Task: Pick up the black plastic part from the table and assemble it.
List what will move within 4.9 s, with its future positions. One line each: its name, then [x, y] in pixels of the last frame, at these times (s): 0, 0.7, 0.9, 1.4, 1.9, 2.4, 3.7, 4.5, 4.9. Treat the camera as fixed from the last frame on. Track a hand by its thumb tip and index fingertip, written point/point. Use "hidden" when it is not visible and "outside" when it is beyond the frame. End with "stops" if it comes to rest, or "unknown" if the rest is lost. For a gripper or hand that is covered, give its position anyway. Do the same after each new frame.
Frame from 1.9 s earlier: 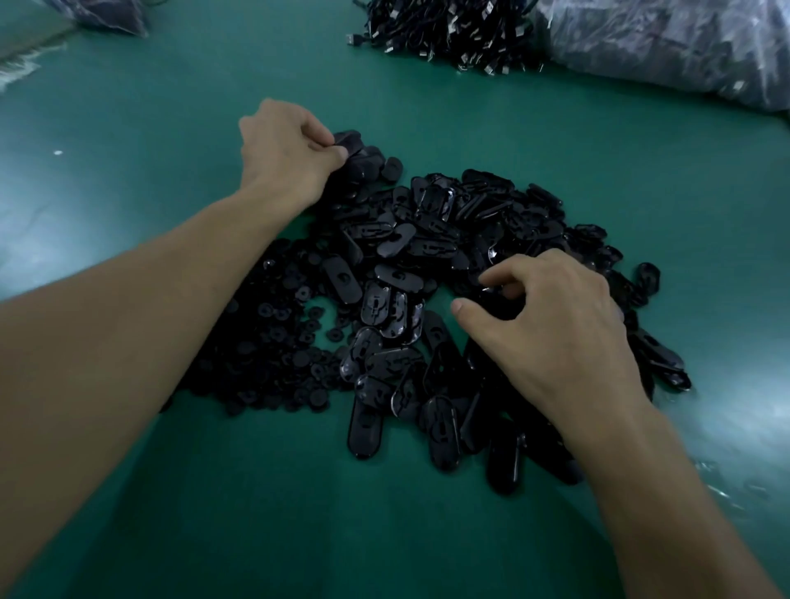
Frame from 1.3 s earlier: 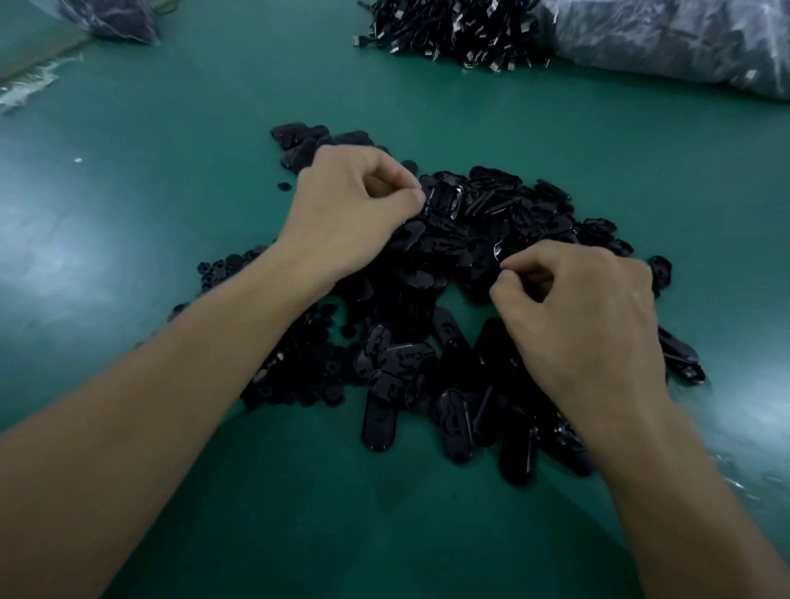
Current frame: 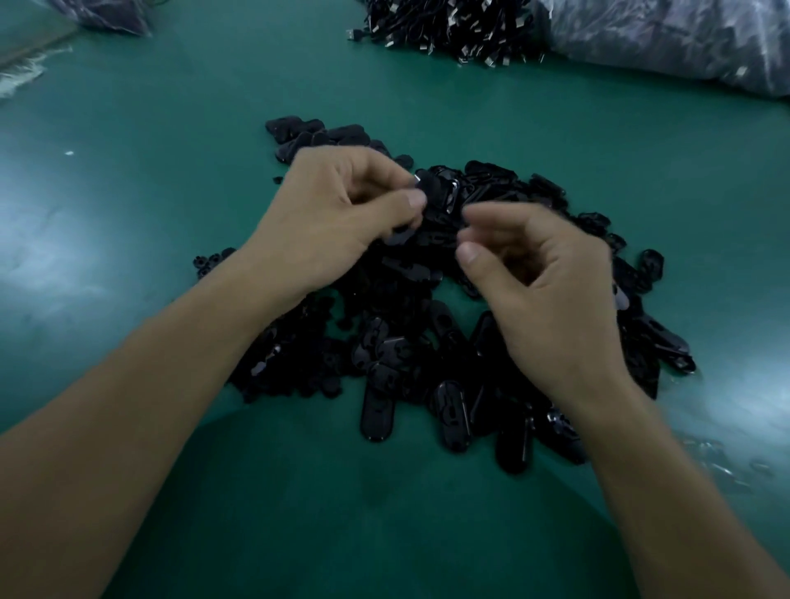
black oval plastic shell: [426, 194] [347, 162] [350, 167] [382, 177] [444, 219] [456, 226] [462, 247] [452, 231] [453, 241]
left hand: [420, 201]/[417, 198] [353, 154]/[330, 143] [357, 158]/[332, 147] [386, 178]/[376, 165] [431, 227]/[434, 209] [440, 238]/[449, 213] [451, 265]/[468, 238] [446, 243]/[451, 223] [454, 255]/[455, 237]
right hand: [461, 246]/[459, 209] [313, 308]/[322, 301] [321, 309]/[334, 306] [413, 234]/[413, 233] [477, 234]/[483, 216] [476, 226]/[486, 213] [467, 248]/[500, 246] [462, 245]/[462, 216] [463, 245]/[462, 232]

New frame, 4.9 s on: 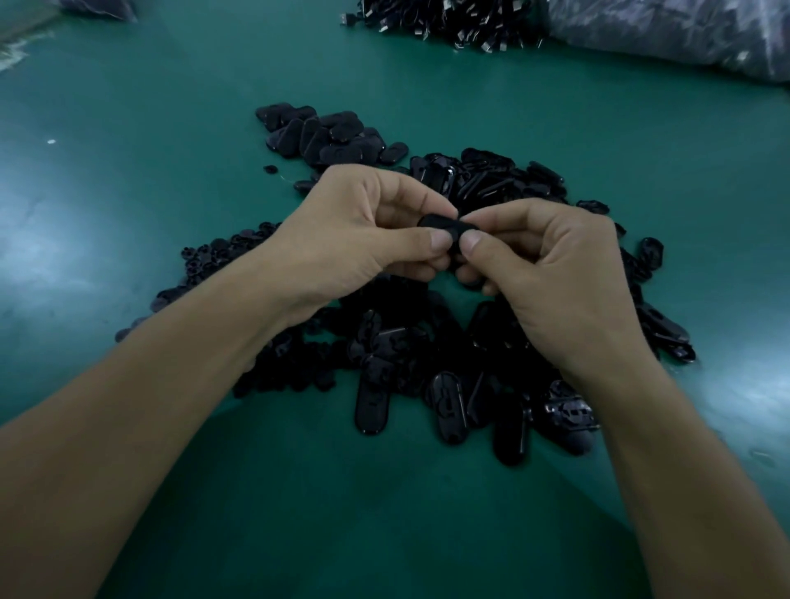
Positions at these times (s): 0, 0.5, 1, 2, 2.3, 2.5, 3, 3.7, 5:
small round black button: hidden [455, 244] [454, 242] hidden hidden hidden [456, 229] stops
right hand: [459, 234]/[458, 220] [454, 249]/[462, 237] [455, 246]/[460, 235] [455, 243]/[458, 234] [455, 243]/[457, 236] [452, 244]/[452, 228] [462, 231]/[463, 217] [459, 233]/[463, 219] [461, 236]/[466, 229]

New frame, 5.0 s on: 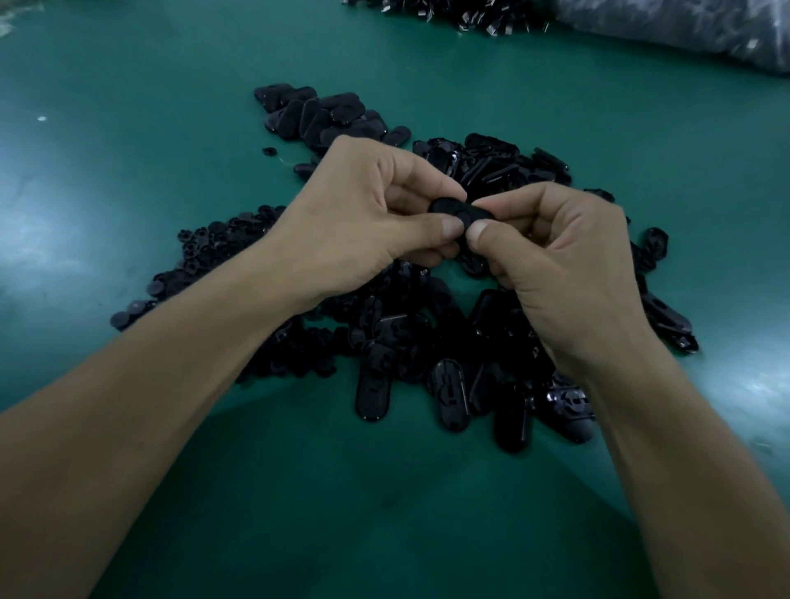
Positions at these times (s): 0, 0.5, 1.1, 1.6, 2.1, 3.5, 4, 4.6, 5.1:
right hand: [465, 221]/[471, 214] [462, 217]/[468, 188] [469, 209]/[476, 194] [468, 216]/[468, 193] [470, 206]/[478, 184] [481, 205]/[523, 198] [469, 220]/[507, 236] [467, 215]/[461, 184] [458, 228]/[470, 215]

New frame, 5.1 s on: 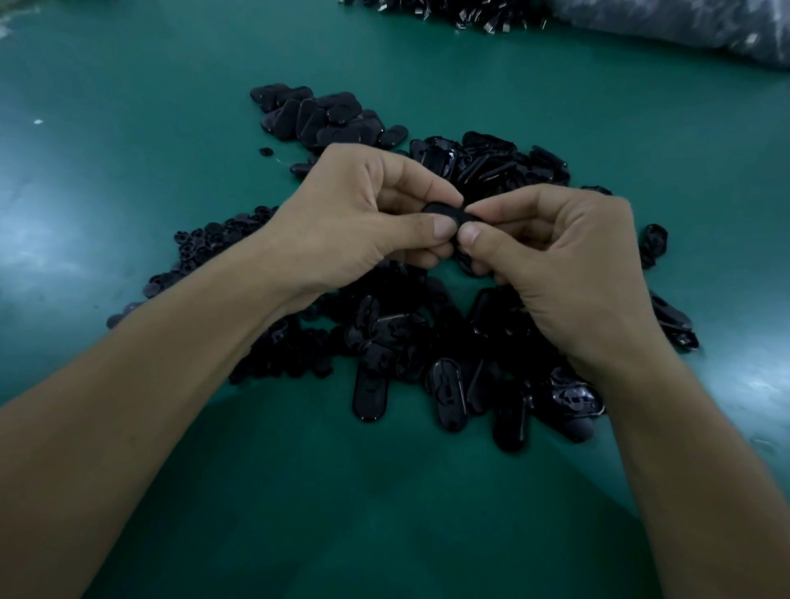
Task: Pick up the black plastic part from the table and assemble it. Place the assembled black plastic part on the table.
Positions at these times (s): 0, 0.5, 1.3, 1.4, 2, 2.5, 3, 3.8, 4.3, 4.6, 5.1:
black oval plastic shell: [453, 217] [454, 219] [453, 211] [454, 214] [326, 116] [334, 120] [327, 121] stops
black oval plastic shell: hidden hidden hidden hidden hidden hidden hidden [475, 201] [446, 234] [353, 116] [337, 120]
left hand: [453, 231]/[455, 209] [452, 233]/[456, 212] [457, 213]/[442, 214] [454, 215]/[441, 220] [325, 102]/[326, 103] [341, 106]/[327, 102] [417, 173]/[416, 180] [448, 202]/[454, 202] [465, 198]/[470, 200] [355, 95]/[347, 106] [333, 116]/[330, 96]
right hand: [455, 227]/[467, 213] [456, 225]/[467, 218] [466, 211]/[459, 191] [471, 213]/[463, 187] [468, 249]/[487, 209] [466, 250]/[478, 224] [484, 235]/[483, 244] [500, 188]/[497, 175] [486, 178]/[489, 188] [396, 256]/[388, 242] [317, 283]/[331, 269]

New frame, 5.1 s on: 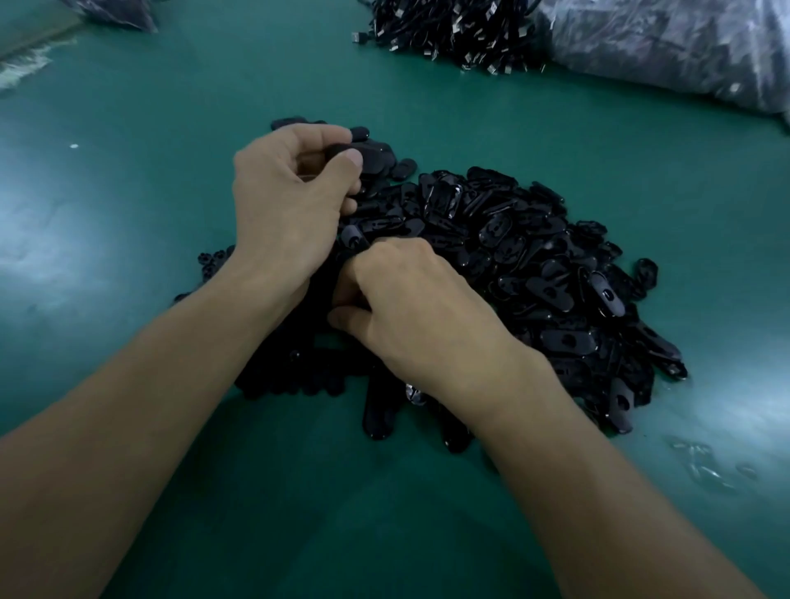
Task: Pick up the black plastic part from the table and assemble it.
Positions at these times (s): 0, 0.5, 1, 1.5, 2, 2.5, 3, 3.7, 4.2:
black oval plastic shell: [355, 158] [374, 167] [380, 169] [433, 218] [460, 235] [468, 246] [472, 253] [465, 239] [467, 250]
left hand: [352, 155]/[351, 138] [373, 168]/[372, 154] [375, 166]/[373, 154] [424, 218]/[427, 204] [445, 250]/[452, 224] [459, 262]/[466, 237] [465, 271]/[476, 247] [450, 243]/[458, 231] [459, 255]/[468, 239]
right hand: [331, 306]/[344, 293] [357, 260]/[368, 273] [320, 315]/[314, 301] [437, 262]/[449, 253] [482, 246]/[496, 229] [474, 251]/[516, 244] [466, 263]/[502, 260] [476, 247]/[470, 238] [469, 257]/[474, 247]

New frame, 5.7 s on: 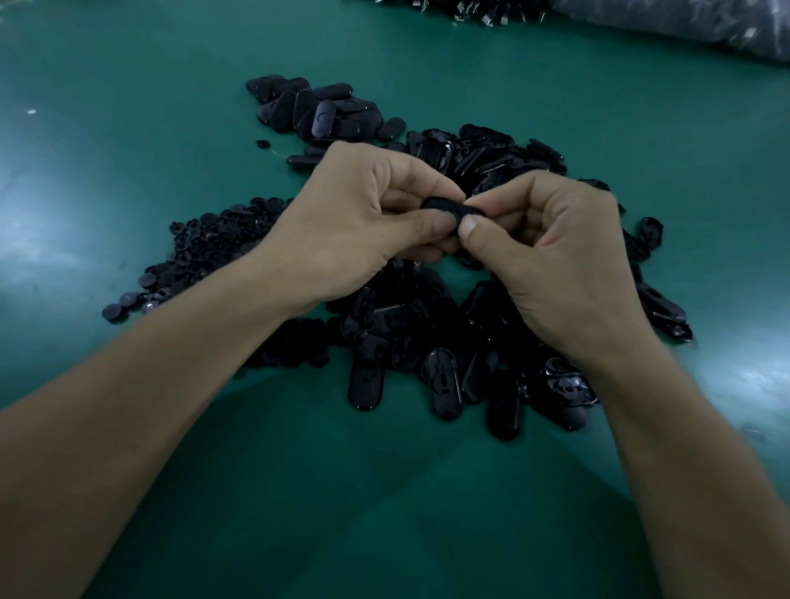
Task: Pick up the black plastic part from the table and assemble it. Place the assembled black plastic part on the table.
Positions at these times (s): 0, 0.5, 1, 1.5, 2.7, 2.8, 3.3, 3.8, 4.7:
black oval plastic shell: [453, 211] [449, 214] [435, 186] [338, 100] [344, 105] [344, 105] [344, 105] hidden hidden
black oval plastic shell: hidden hidden hidden hidden [457, 211] [454, 208] [457, 192] [367, 127] [352, 116]
left hand: [452, 225]/[466, 211] [446, 223]/[453, 217] [429, 190]/[422, 191] [334, 91]/[335, 94] [448, 172]/[445, 200] [446, 188]/[443, 194] [427, 181]/[436, 170] [360, 128]/[357, 120] [346, 118]/[337, 109]
right hand: [457, 218]/[462, 213] [459, 219]/[456, 202] [475, 208]/[469, 177] [468, 238]/[497, 194] [471, 223]/[475, 213] [474, 217]/[476, 210] [478, 194]/[491, 179] [418, 238]/[409, 228] [313, 266]/[311, 253]

